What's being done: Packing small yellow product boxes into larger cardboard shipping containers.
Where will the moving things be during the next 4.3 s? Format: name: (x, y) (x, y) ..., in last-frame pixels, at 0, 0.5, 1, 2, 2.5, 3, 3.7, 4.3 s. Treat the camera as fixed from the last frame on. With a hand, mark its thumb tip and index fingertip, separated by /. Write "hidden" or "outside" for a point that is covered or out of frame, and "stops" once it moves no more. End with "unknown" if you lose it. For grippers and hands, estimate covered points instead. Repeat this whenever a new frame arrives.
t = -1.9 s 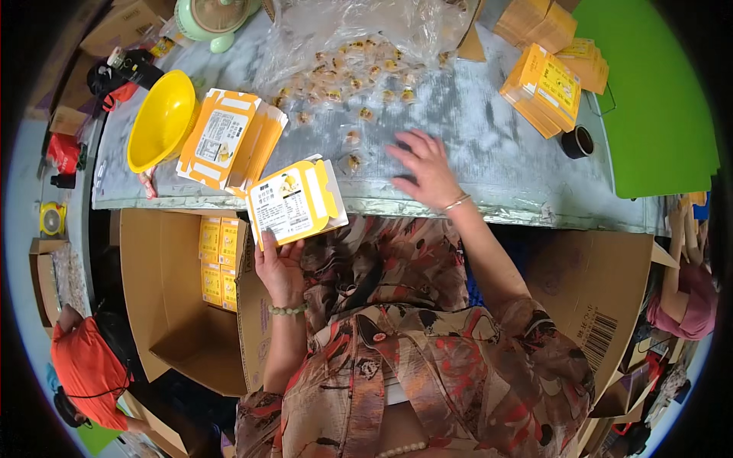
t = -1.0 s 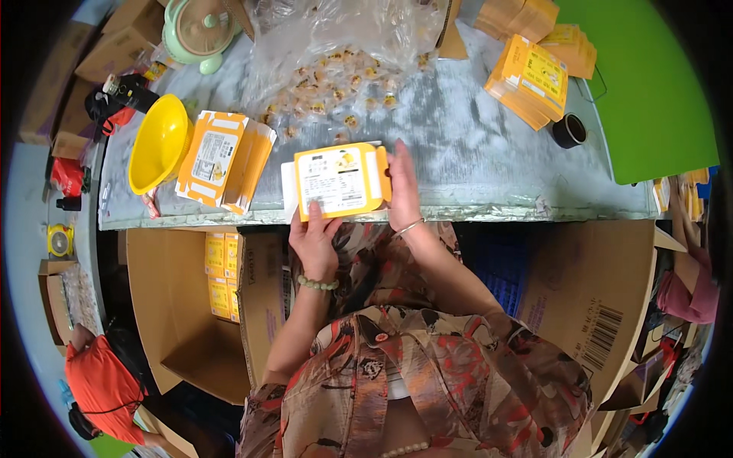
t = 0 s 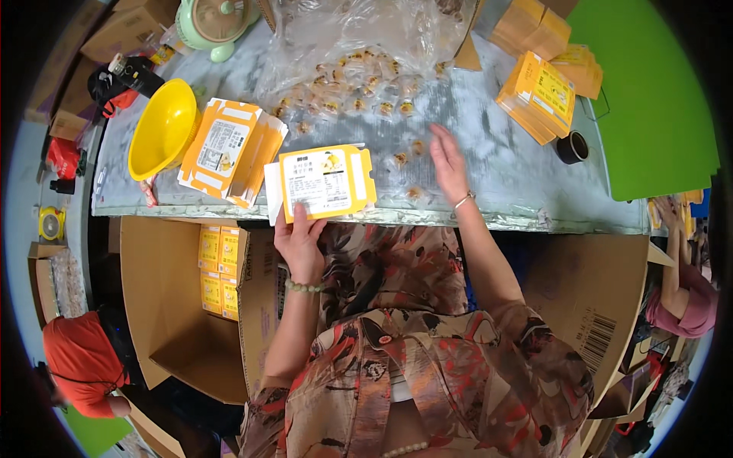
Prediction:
yellow product box: (324, 183) (349, 174) (369, 170) (349, 279) (355, 278) (378, 166) (192, 306) (269, 305)
left hand: (296, 207)/(297, 199) (318, 196)/(322, 189) (300, 233)/(288, 212) (292, 261)/(305, 248) (344, 307)/(323, 257) (270, 263)/(242, 245) (194, 322)/(194, 315) (273, 323)/(277, 322)
right hand: (432, 141)/(431, 127) (402, 147)/(376, 151) (390, 151)/(378, 162) (373, 257)/(364, 238) (376, 278)/(362, 259) (408, 140)/(381, 123) (214, 255)/(198, 244) (254, 245)/(243, 237)

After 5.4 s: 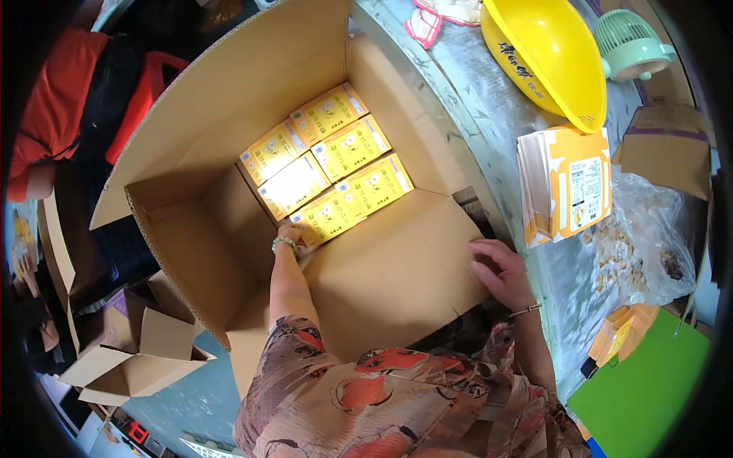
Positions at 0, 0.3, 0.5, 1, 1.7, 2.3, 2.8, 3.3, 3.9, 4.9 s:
yellow product box: (325, 218) (319, 220) (316, 223) (311, 225) (315, 214) stops
yellow product box: (582, 185) (582, 185) (582, 185) (582, 185) (582, 185) (582, 185) (582, 185) (582, 185) (556, 168) (518, 383)
left hand: (301, 228)/(298, 230) (296, 234)/(296, 235) (294, 239)/(294, 238) (277, 238)/(272, 238) (263, 181)/(260, 185) (253, 185)/(255, 188) (262, 210)/(252, 216) (409, 131)/(406, 105) (536, 202)/(546, 172) (518, 385)/(528, 360)
right hand: (478, 268)/(475, 248) (482, 264)/(478, 248) (481, 266)/(477, 249) (480, 267)/(477, 247) (490, 277)/(489, 258) (496, 278)/(492, 260) (492, 276)/(487, 258) (597, 257)/(596, 254) (577, 163)/(588, 143) (534, 377)/(527, 369)

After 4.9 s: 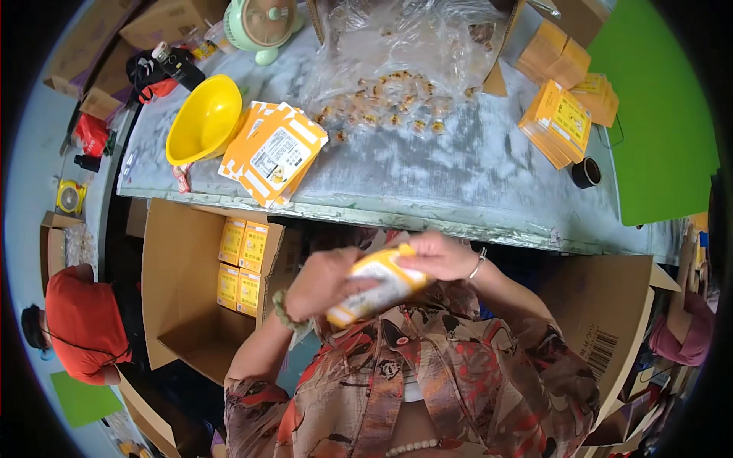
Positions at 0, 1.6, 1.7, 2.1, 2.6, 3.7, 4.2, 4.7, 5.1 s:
yellow product box: (378, 284) (347, 214) (348, 213) (368, 191) (361, 200) (375, 180) (351, 191) (361, 185) (359, 189)
left hand: (378, 286)/(365, 259) (310, 226)/(318, 221) (311, 225)/(320, 220) (337, 206)/(339, 200) (331, 222)/(338, 213) (347, 198)/(347, 191) (316, 220)/(327, 208) (332, 206)/(334, 198) (331, 209)/(332, 200)
right hand: (398, 266)/(395, 265) (417, 166)/(412, 149) (423, 174)/(418, 155) (463, 166)/(465, 152) (403, 176)/(395, 161) (422, 171)/(417, 156) (417, 113)/(424, 100) (454, 172)/(459, 149) (445, 179)/(451, 155)

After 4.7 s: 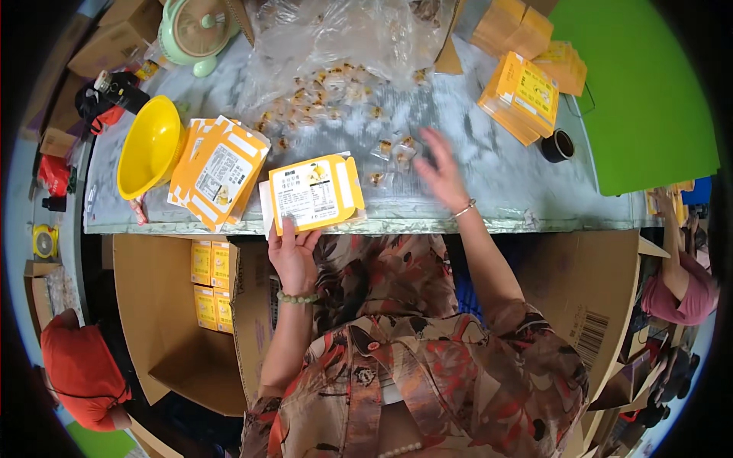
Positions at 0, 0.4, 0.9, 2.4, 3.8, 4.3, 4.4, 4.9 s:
yellow product box: (313, 194) (312, 198) (313, 200) (330, 267) (300, 274) (169, 302) (166, 324) (230, 351)
left hand: (285, 221)/(287, 211) (285, 224)/(286, 213) (284, 225)/(286, 218) (316, 282)/(258, 244) (268, 272)/(283, 258) (161, 330)/(161, 309) (169, 348)/(167, 336) (233, 362)/(236, 362)
right hand: (412, 165)/(415, 139) (404, 173)/(407, 146) (403, 191)/(404, 158) (382, 228)/(377, 182) (335, 282)/(327, 253) (230, 306)/(203, 278) (235, 284)/(214, 266) (256, 281)/(243, 276)

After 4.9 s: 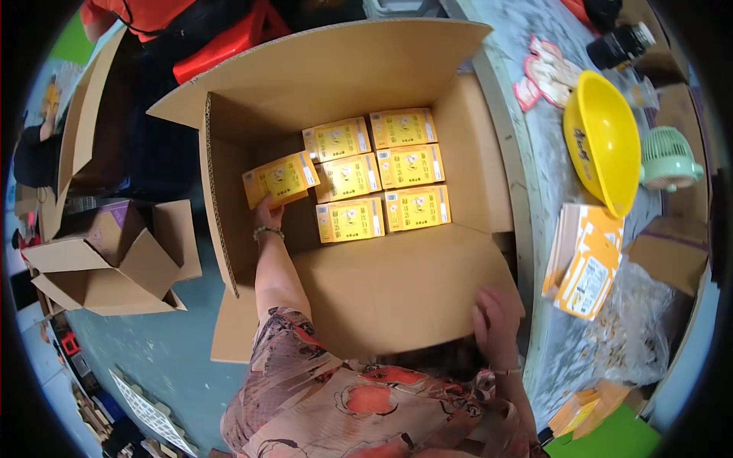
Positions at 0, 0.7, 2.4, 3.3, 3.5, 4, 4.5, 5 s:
yellow product box: (281, 180) (277, 166) (280, 158) stops
yellow product box: (591, 278) (591, 278) (591, 278) (577, 275) (578, 292) (503, 402) (541, 390) (513, 407)
left hand: (269, 191)/(267, 190) (280, 179)/(276, 179) (301, 167)/(295, 167) (570, 260)/(587, 236) (579, 267)/(593, 241) (517, 389)/(534, 376) (528, 398)/(533, 385) (537, 382)/(537, 368)
right hand: (480, 312)/(483, 295) (464, 332)/(466, 311) (485, 316)/(488, 305) (595, 275)/(602, 268) (593, 297)/(600, 292) (516, 412)/(517, 402) (552, 419)/(570, 412) (536, 409)/(534, 397)

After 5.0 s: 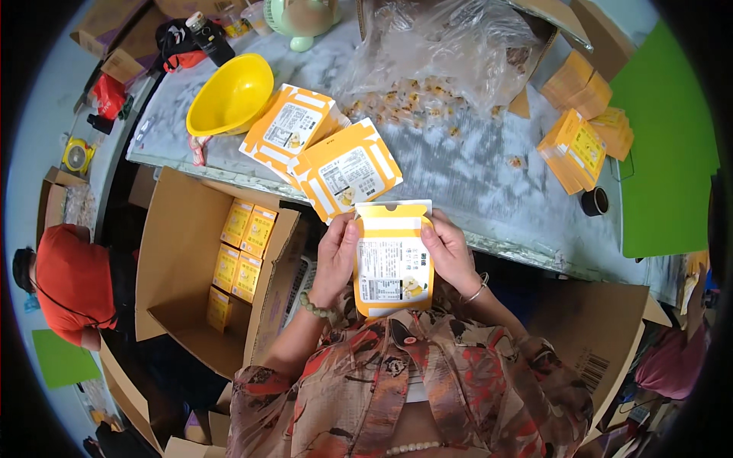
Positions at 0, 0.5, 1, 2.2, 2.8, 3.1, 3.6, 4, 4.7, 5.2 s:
yellow product box: (393, 259) (390, 259) (409, 220) (445, 211) (440, 212) (429, 191) (390, 236) (398, 205) (384, 193) (388, 196)
mint green desk fan: (302, 15) (302, 15) (302, 15) (286, 17) (285, 12) (294, 13) stops
left hand: (354, 226)/(360, 217) (351, 231)/(362, 227) (340, 158)/(330, 139) outside outside (362, 118)/(363, 90) (360, 227)/(363, 208) (368, 198)/(369, 182) (346, 187)/(351, 177) (351, 189)/(354, 178)
right hand: (421, 229)/(411, 226) (414, 241)/(407, 214) (440, 194)/(436, 190) (481, 184)/(474, 186) (472, 183)/(465, 183) (457, 167)/(452, 160) (459, 158)/(460, 146) (422, 143)/(426, 129) (534, 205)/(538, 195) (513, 168)/(508, 155)

